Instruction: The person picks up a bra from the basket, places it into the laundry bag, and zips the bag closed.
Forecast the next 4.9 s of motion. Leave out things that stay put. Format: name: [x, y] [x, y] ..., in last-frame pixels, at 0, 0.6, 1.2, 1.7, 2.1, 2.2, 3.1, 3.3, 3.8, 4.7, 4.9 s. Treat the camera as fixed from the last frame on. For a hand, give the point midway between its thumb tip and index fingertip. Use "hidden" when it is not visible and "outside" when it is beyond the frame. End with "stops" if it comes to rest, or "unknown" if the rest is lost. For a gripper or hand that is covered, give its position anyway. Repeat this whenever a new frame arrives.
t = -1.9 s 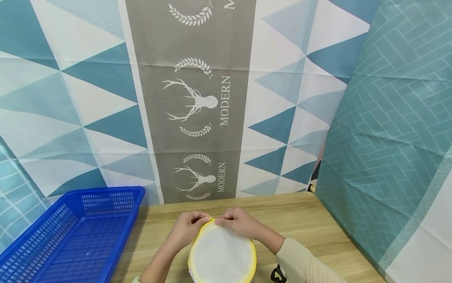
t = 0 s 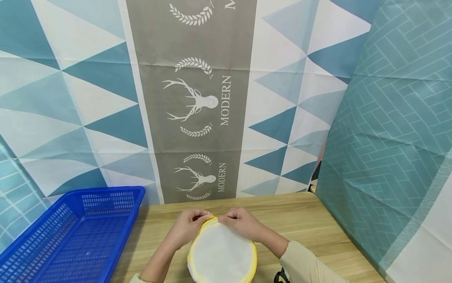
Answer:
right hand: [214, 224] [216, 220] [215, 224] [216, 225] [216, 225] [216, 225] [223, 225] [223, 224] [211, 222] [215, 224] [215, 224]

